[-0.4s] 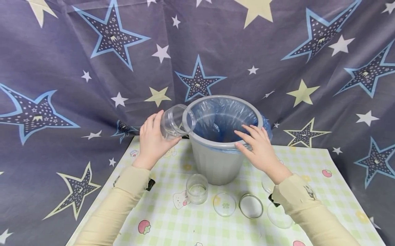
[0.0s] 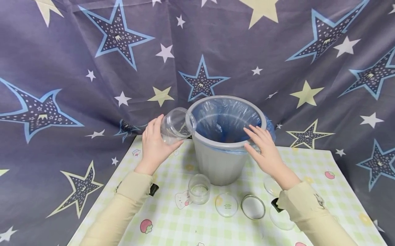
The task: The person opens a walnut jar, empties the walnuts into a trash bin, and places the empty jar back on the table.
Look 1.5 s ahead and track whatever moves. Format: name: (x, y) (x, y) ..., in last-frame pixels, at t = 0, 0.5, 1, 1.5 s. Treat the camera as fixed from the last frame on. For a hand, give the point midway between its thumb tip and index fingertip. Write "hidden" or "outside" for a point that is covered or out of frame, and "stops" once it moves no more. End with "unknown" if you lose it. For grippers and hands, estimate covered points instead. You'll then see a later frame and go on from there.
clear plastic jar: (177, 125) (169, 139) (167, 156) (170, 160)
left hand: (169, 128) (163, 142) (163, 159) (165, 163)
right hand: (239, 136) (254, 149) (259, 169) (259, 178)

